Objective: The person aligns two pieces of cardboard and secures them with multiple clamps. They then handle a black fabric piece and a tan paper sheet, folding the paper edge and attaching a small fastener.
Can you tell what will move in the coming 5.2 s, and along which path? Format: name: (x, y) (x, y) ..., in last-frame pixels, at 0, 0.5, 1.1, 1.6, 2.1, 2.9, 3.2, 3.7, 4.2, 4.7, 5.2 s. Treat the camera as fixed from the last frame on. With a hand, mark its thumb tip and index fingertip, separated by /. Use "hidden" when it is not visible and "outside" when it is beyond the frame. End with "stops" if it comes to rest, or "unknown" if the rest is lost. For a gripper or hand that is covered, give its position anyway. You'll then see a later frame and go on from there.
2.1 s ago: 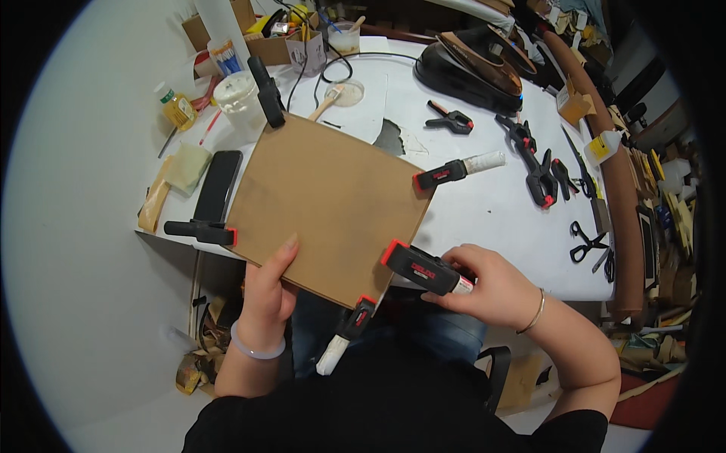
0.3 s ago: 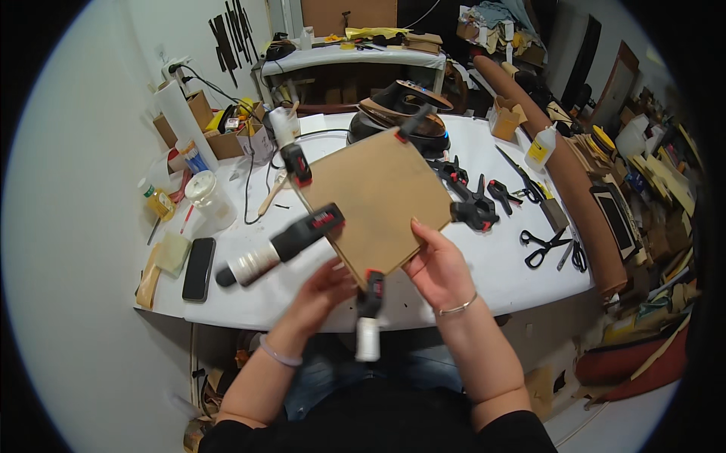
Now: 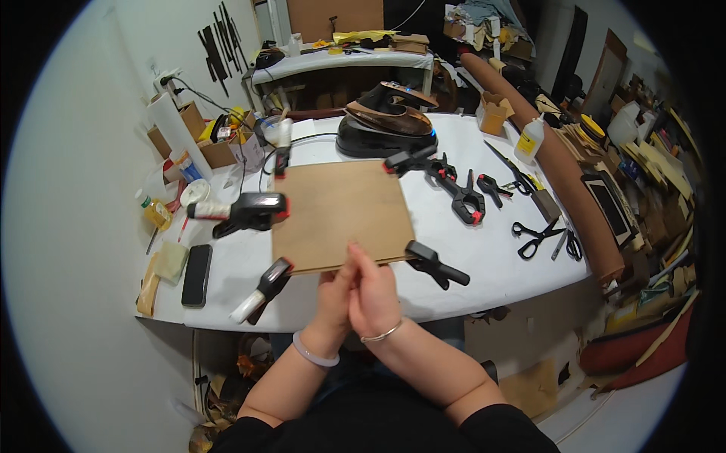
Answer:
brown cardboard panel: (340, 215) (243, 248) (249, 279) (249, 281) (272, 282) (237, 284) (229, 286) (236, 279) (245, 251) (273, 261) (299, 263)
large black clamp with taped handle: (247, 211) (175, 243) (177, 262) (171, 264) (179, 255) (159, 266) (156, 271) (171, 247) (197, 184) (242, 168) (280, 164)
large black clamp with taped handle: (463, 198) (463, 198) (434, 211) (417, 269) (365, 306) (327, 291) (315, 290) (319, 309) (301, 322) (307, 353) (325, 359)
small black clamp with taped handle: (368, 180) (368, 180) (368, 180) (368, 180) (368, 180) (368, 180) (352, 183) (401, 204) (403, 203) (395, 215) (375, 223)
small black spring clamp: (434, 265) (305, 317) (314, 354) (327, 358) (347, 373) (312, 357) (302, 354) (282, 368) (245, 351) (249, 362) (263, 364)
left hand: (350, 262)/(348, 244) (225, 287)/(233, 262) (232, 320)/(237, 300) (240, 327)/(239, 300) (267, 336)/(262, 312) (229, 328)/(227, 305) (225, 326)/(220, 302) (215, 314)/(219, 290) (208, 261)/(216, 246) (234, 261)/(244, 243) (258, 262)/(269, 243)
right hand: (355, 245)/(348, 237) (468, 210)/(455, 191) (450, 228)/(447, 202) (416, 294)/(427, 275) (370, 328)/(387, 304) (369, 193)/(366, 165) (348, 203)/(350, 183) (406, 228)/(404, 208) (421, 196)/(390, 185) (404, 231)/(397, 216) (377, 234)/(394, 226)

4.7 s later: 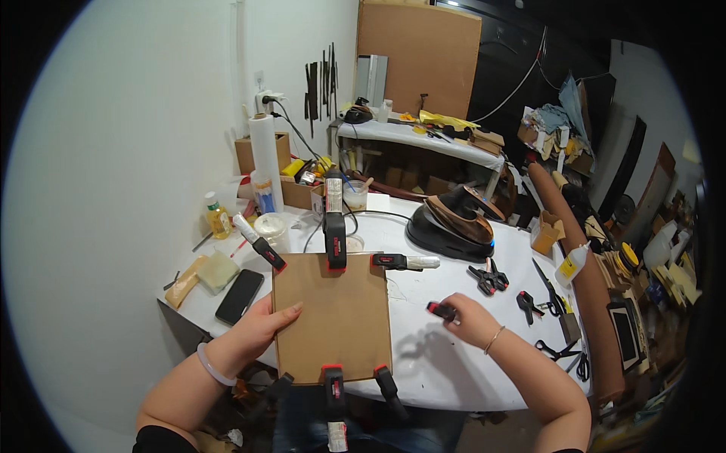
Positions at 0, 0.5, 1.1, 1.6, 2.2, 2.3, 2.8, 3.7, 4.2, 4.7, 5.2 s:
brown cardboard panel: (332, 317) (356, 328) (342, 332) (329, 324) (338, 330) (333, 335) (331, 344) (340, 345) (352, 352) (362, 344) (362, 345)
large black clamp with taped handle: (335, 226) (369, 237) (343, 249) (314, 250) (323, 255) (319, 256) (322, 257) (295, 279) (291, 314) (298, 318) (298, 317)
large black clamp with taped handle: (335, 404) (351, 415) (348, 409) (347, 390) (356, 404) (350, 409) (342, 424) (398, 402) (429, 374) (436, 355) (434, 354)
small black clamp with taped handle: (444, 310) (429, 314) (407, 308) (382, 291) (395, 294) (392, 297) (397, 310) (374, 288) (360, 294) stops
small black clamp with taped handle: (482, 280) (482, 280) (482, 280) (467, 285) (465, 299) (463, 305) (416, 353) (401, 313) (393, 302) (389, 297) (389, 297)
small black spring clamp: (498, 277) (498, 277) (498, 277) (498, 277) (498, 277) (498, 277) (498, 277) (498, 277) (488, 289) (492, 293) (510, 298)
small black spring clamp: (275, 394) (292, 401) (287, 404) (292, 393) (294, 406) (289, 408) (281, 419) (342, 430) (399, 417) (418, 395) (418, 395)
left hand: (299, 305)/(309, 292) (323, 315)/(334, 301) (310, 318)/(319, 307) (296, 315)/(304, 306) (301, 322)/(309, 312) (296, 325)/(305, 314) (292, 332)/(303, 320) (308, 353)/(314, 340) (338, 373)/(340, 359) (356, 375)/(367, 364) (334, 437)/(357, 421)
right hand: (446, 326)/(445, 311) (427, 323)/(443, 321) (451, 321)/(460, 302) (472, 295)/(466, 291) (468, 310)/(477, 302) (467, 315)/(472, 304) (420, 360)/(432, 354) (487, 296)/(494, 282) (481, 286)/(492, 287) (495, 306)/(510, 296) (503, 308)/(508, 306)

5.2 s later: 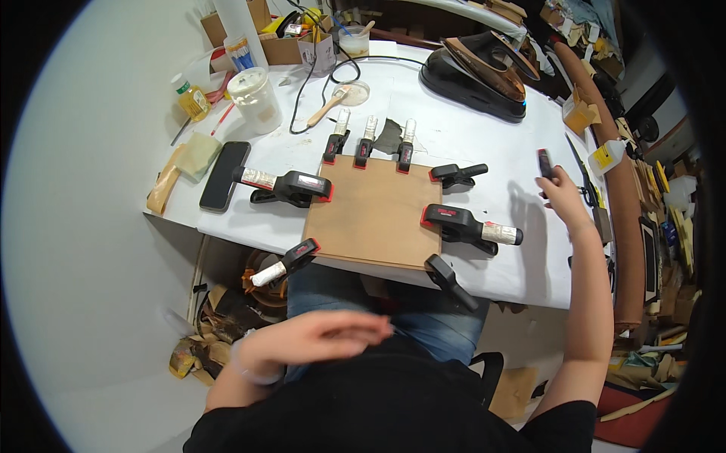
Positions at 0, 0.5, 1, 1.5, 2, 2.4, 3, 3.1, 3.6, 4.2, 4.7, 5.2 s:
brown cardboard panel: (374, 213) (374, 213) (375, 199) (358, 159) (364, 161) (330, 162) (312, 150) (318, 145) (321, 154) (298, 167) (319, 163) (347, 186)
large black clamp with taped handle: (290, 187) (290, 187) (271, 193) (227, 223) (231, 226) (224, 225) (212, 210) (213, 206) (217, 222) (209, 273) (221, 267) (234, 252)
large black clamp with taped handle: (468, 228) (468, 228) (478, 199) (482, 122) (495, 142) (430, 104) (378, 48) (391, 43) (399, 43) (414, 61) (435, 76) (472, 129)
small black clamp with taped handle: (365, 145) (365, 145) (347, 125) (263, 89) (270, 88) (254, 114) (240, 123) (244, 118) (246, 126) (193, 121) (214, 114) (266, 122)
small black clamp with taped handle: (406, 148) (406, 148) (397, 124) (332, 52) (346, 53) (302, 78) (274, 83) (280, 78) (282, 83) (243, 59) (268, 58) (321, 80)
small black spring clamp: (546, 170) (478, 331) (422, 309) (434, 246) (431, 240) (403, 217) (406, 168) (416, 164) (437, 165) (430, 201) (441, 209) (440, 256)
small black spring clamp: (563, 184) (563, 184) (563, 184) (563, 184) (563, 184) (562, 178) (552, 184) (550, 177) (409, 293) (379, 270) (369, 281) (361, 304)
small black spring clamp: (449, 282) (449, 282) (472, 264) (496, 201) (498, 216) (459, 168) (449, 93) (461, 89) (474, 93) (468, 142) (479, 154) (497, 211)
left hand: (349, 344)/(375, 317) (304, 210)/(320, 218) (331, 214)/(333, 200) (303, 213)/(300, 182) (309, 218)/(304, 189) (287, 208)/(293, 191) (263, 185)/(277, 169) (262, 176)/(278, 167) (271, 186)/(291, 177) (284, 217)/(286, 193) (300, 221)/(292, 196) (312, 232)/(314, 210)
right hand: (539, 181)/(542, 179) (459, 351)/(445, 343) (402, 318)/(415, 326) (413, 250)/(433, 265) (413, 262)/(428, 245) (555, 187)/(567, 180) (556, 196)/(565, 185) (551, 194)/(559, 179) (384, 310)/(384, 298) (361, 280)/(384, 286) (379, 302)/(392, 274) (487, 243)/(420, 268)

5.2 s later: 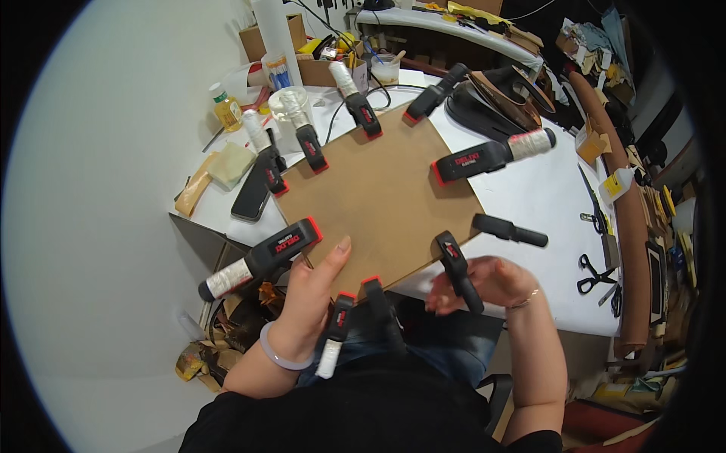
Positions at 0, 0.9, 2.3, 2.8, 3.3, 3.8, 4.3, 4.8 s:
brown cardboard panel: (377, 204) (371, 194) (364, 218) (369, 237) (367, 230) (355, 224) (369, 228) (371, 228)
large black clamp with taped handle: (268, 255) (259, 235) (250, 253) (256, 234) (255, 229) (248, 245) (253, 250) (259, 242)
large black clamp with taped handle: (488, 157) (485, 138) (477, 203) (499, 264) (491, 248) (465, 214) (483, 233) (492, 223)
small black clamp with taped handle: (306, 139) (300, 136) (301, 150) (323, 149) (326, 145) (304, 156) (317, 154) (329, 155)
small black clamp with taped handle: (358, 106) (347, 100) (365, 130) (384, 137) (387, 134) (357, 136) (383, 141) (389, 146)
small black spring clamp: (457, 270) (440, 322) (417, 296) (386, 349) (387, 333) (400, 306) (411, 317) (413, 312)
small black spring clamp: (382, 313) (354, 306) (341, 317) (312, 336) (314, 329) (325, 317) (338, 327) (340, 323)
small black spring clamp: (508, 230) (508, 229) (474, 265) (451, 359) (443, 359) (490, 309) (454, 301) (477, 291)
left hand: (342, 243)/(344, 224) (320, 233)/(330, 216) (306, 257)/(305, 233) (297, 266)/(303, 235) (300, 259)/(307, 233) (305, 258)/(307, 236) (310, 266)/(313, 240) (306, 258)/(309, 235)
right hand: (499, 260)/(438, 283) (434, 348)/(422, 357) (476, 296)/(477, 274) (488, 370)/(430, 388) (443, 383)/(445, 397) (470, 321)/(476, 321) (451, 306)/(465, 300) (475, 315)/(482, 282)

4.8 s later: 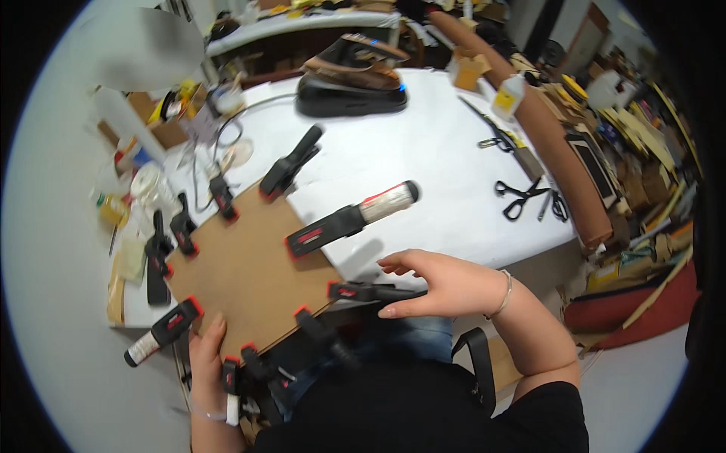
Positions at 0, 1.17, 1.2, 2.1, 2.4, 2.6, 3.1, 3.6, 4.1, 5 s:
brown cardboard panel: (250, 272) (471, 128) (472, 128) (468, 127) (468, 127) (468, 127) (468, 127) (468, 127) hidden hidden
large black clamp with taped handle: (168, 328) (401, 126) (403, 127) (407, 131) stops
large black clamp with taped handle: (349, 221) (515, 125) stops
small black clamp with taped handle: (181, 224) (448, 93) (449, 94) (447, 95) hidden hidden hidden hidden hidden hidden
small black clamp with taped handle: (221, 193) (470, 92) (470, 93) (469, 94) hidden hidden hidden hidden hidden hidden
small black spring clamp: (323, 335) (514, 158) (514, 157) (511, 159) (511, 159) (511, 159) hidden hidden hidden hidden
small black spring clamp: (263, 371) (476, 164) (476, 164) (477, 165) (477, 165) (477, 165) hidden hidden hidden hidden
small black spring clamp: (372, 292) (529, 152) (529, 152) (528, 151) (528, 151) (528, 151) hidden hidden hidden hidden
grey-beige cardboard sheet: (593, 170) (588, 176) (590, 177) (603, 154) (644, 131) (596, 112) (299, 248) (302, 258) (435, 132) (462, 132)
black fabric with tan paper backing: hidden (568, 146) (569, 147) (584, 151) (615, 139) (654, 124) (249, 260) (289, 209) (309, 271) (311, 284)
left hand: (218, 320)/(214, 296) (438, 136)/(437, 137) (438, 136)/(437, 138) (338, 207)/(329, 181) (301, 247)/(287, 214) (323, 279)/(304, 241) (233, 293)/(252, 279) (262, 296)/(252, 277) (244, 299)/(238, 283) (262, 304)/(255, 289)
right hand: (391, 310)/(394, 267) (602, 201)/(600, 213) (602, 203)/(601, 214) (628, 162)/(625, 167) (662, 135)/(668, 133) (647, 151)/(646, 129) (382, 234)/(378, 226) (364, 263)/(381, 227) (494, 155)/(479, 159) (279, 220)/(276, 207)

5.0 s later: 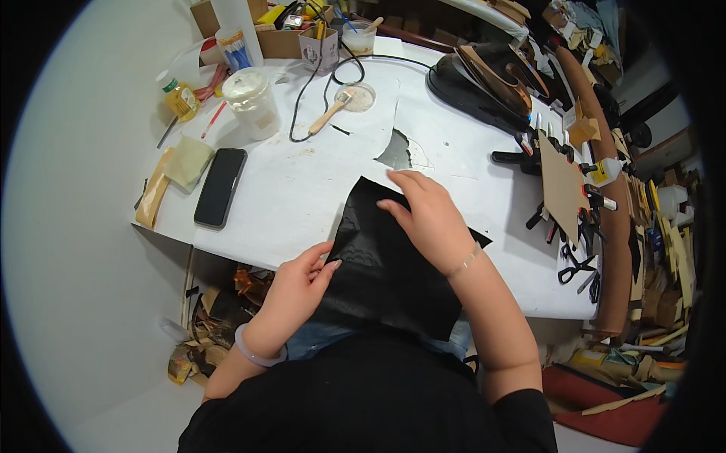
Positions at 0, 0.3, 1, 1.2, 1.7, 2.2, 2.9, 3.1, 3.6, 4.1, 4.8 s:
black fabric with tan paper backing: (391, 266) (367, 272) (379, 271) (372, 277) (372, 273) (348, 204) (390, 229) (393, 228) (399, 240) (403, 240) (405, 229)
left hand: (335, 268)/(330, 248) (321, 248)/(317, 226) (353, 242)/(358, 230) (353, 248)/(360, 236) (345, 242)/(350, 227) (289, 165)/(295, 152) (386, 307)/(402, 290) (401, 311)/(415, 290) (395, 314)/(408, 300) (401, 308)/(409, 298) (394, 294)/(411, 280)
right hand: (393, 197)/(394, 181) (362, 194)/(363, 189) (379, 231)/(383, 218) (380, 240)/(386, 226) (397, 269)/(399, 223) (452, 171)/(451, 163) (450, 297)/(446, 297) (429, 316)/(417, 317) (427, 314)/(417, 313) (433, 319)/(436, 309) (456, 293)/(462, 289)

